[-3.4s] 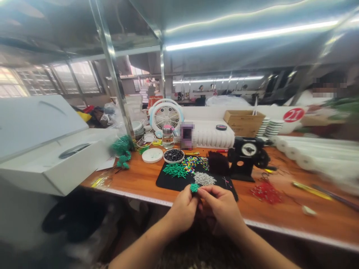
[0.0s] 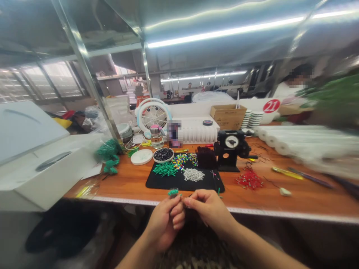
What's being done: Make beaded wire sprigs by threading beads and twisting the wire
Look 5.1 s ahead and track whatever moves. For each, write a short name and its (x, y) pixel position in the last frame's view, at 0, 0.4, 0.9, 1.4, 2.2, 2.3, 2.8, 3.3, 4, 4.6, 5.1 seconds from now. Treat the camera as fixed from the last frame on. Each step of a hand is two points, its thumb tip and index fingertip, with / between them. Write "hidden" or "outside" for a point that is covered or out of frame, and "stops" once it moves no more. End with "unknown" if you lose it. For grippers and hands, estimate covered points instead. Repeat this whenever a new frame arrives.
green beaded wire sprig: (173, 194) (175, 194) (179, 197) (174, 189) (134, 171) stops
thin wire piece: hidden hidden hidden hidden hidden hidden (199, 195) (193, 187) (196, 193) (183, 190) (182, 189)
left hand: (181, 196)/(177, 206) (182, 197)/(177, 209) (187, 199)/(185, 204) (183, 191)/(176, 199) (134, 171)/(132, 168) (142, 172)/(141, 167) (198, 190)/(198, 193) (184, 187)/(183, 198) (195, 189)/(193, 194) (167, 185)/(167, 190) (156, 184)/(155, 187)
right hand: (185, 198)/(189, 208) (185, 199)/(189, 208) (186, 198)/(185, 205) (189, 205)/(192, 211) (194, 196)/(196, 202) (195, 192)/(196, 199) (198, 196)/(200, 204) (203, 187)/(205, 193) (196, 199)/(196, 207) (205, 193)/(201, 195) (216, 199)/(211, 202)

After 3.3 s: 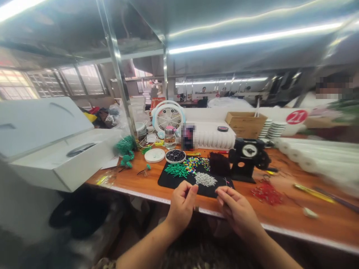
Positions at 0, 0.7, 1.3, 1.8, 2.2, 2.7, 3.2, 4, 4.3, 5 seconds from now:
thin wire piece: (206, 189) (209, 195) (195, 190) (195, 189) (212, 187) (213, 209) (222, 210) (214, 220) (213, 222) (201, 201)
left hand: (198, 187)/(195, 198) (209, 191)/(206, 196) (180, 183)/(180, 188) (170, 181)/(169, 184) (188, 187)/(187, 192) (209, 199)/(206, 207) (221, 210)/(219, 214) (214, 225)/(211, 218) (209, 221)/(210, 224) (175, 198)/(173, 203)
right hand: (217, 190)/(217, 197) (209, 201)/(207, 209) (217, 197)/(213, 198) (230, 205)/(224, 207) (246, 194)/(237, 192) (215, 218)/(216, 224) (222, 212)/(220, 221) (220, 221)/(217, 234) (216, 224)/(213, 233) (242, 205)/(235, 205)

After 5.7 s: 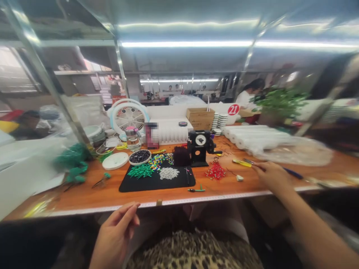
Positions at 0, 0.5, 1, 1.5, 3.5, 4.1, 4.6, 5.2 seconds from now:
purple-handled wire cutters: (251, 162) (251, 162) (248, 162) (243, 161) hidden (261, 173) stops
thin wire piece: (138, 207) (140, 205) (140, 208) (143, 214) (149, 207) (135, 170) hidden hidden
left hand: (140, 208)/(138, 205) (138, 209)/(137, 203) (136, 208)/(137, 208) (138, 208)/(135, 211) (147, 209)/(144, 215) (136, 169)/(136, 172) (121, 155)/(121, 157) (180, 162)/(177, 163)
right hand: (254, 166)/(253, 166) (265, 166)/(260, 168) unknown

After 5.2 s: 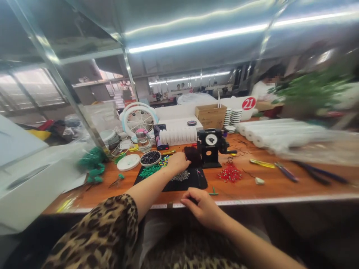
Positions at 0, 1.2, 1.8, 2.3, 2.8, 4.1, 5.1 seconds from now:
dark brown stem wire: hidden (180, 160) (190, 198) (193, 210) (192, 208) (192, 213) (181, 194)
left hand: (190, 162)/(187, 163) (182, 159)/(183, 161) (195, 204)/(193, 209) (198, 214)/(194, 221) (195, 214)/(197, 215) (198, 220)/(196, 225) (181, 194)/(183, 192)
right hand: (184, 199)/(185, 206) (189, 189)/(191, 196) (188, 195)/(188, 200) (188, 197)/(188, 201) (187, 198)/(188, 202) (184, 202)/(186, 207) (183, 193)/(186, 200)

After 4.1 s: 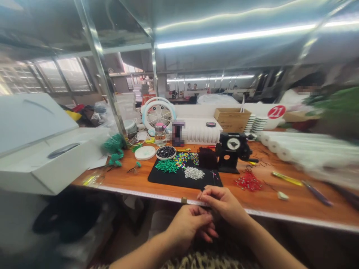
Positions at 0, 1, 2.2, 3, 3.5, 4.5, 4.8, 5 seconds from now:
dark brown stem wire: (208, 208) (198, 188) (184, 189) (185, 189) (184, 188) (185, 188) (200, 198) (191, 207)
left hand: (215, 216)/(210, 221) (199, 188)/(200, 188) (201, 191)/(197, 203) (198, 189)/(195, 203) (198, 189)/(194, 204) (201, 186)/(199, 192) (208, 188)/(211, 198) (208, 190)/(212, 193)
right hand: (202, 196)/(202, 202) (202, 188)/(202, 195) (201, 195)/(204, 204) (201, 194)/(205, 202) (202, 194)/(205, 202) (206, 191)/(208, 200) (208, 188)/(210, 200) (210, 188)/(213, 199)

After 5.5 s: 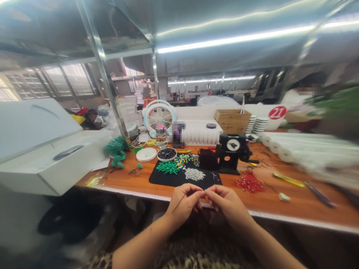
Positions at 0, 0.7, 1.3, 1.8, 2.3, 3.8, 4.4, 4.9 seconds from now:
dark brown stem wire: (180, 201) (179, 197) (184, 193) (188, 193) (190, 193) (194, 192) (200, 188) (199, 189)
left hand: (204, 191)/(203, 194) (201, 191)/(200, 193) (205, 190)/(205, 193) (206, 190)/(207, 197) (206, 190)/(208, 197) (208, 189)/(208, 201) (191, 175)/(193, 179) (188, 178)/(190, 180)
right hand: (205, 189)/(207, 199) (205, 192)/(206, 198) (208, 193)/(206, 195) (208, 191)/(205, 195) (211, 194)/(209, 195) stops

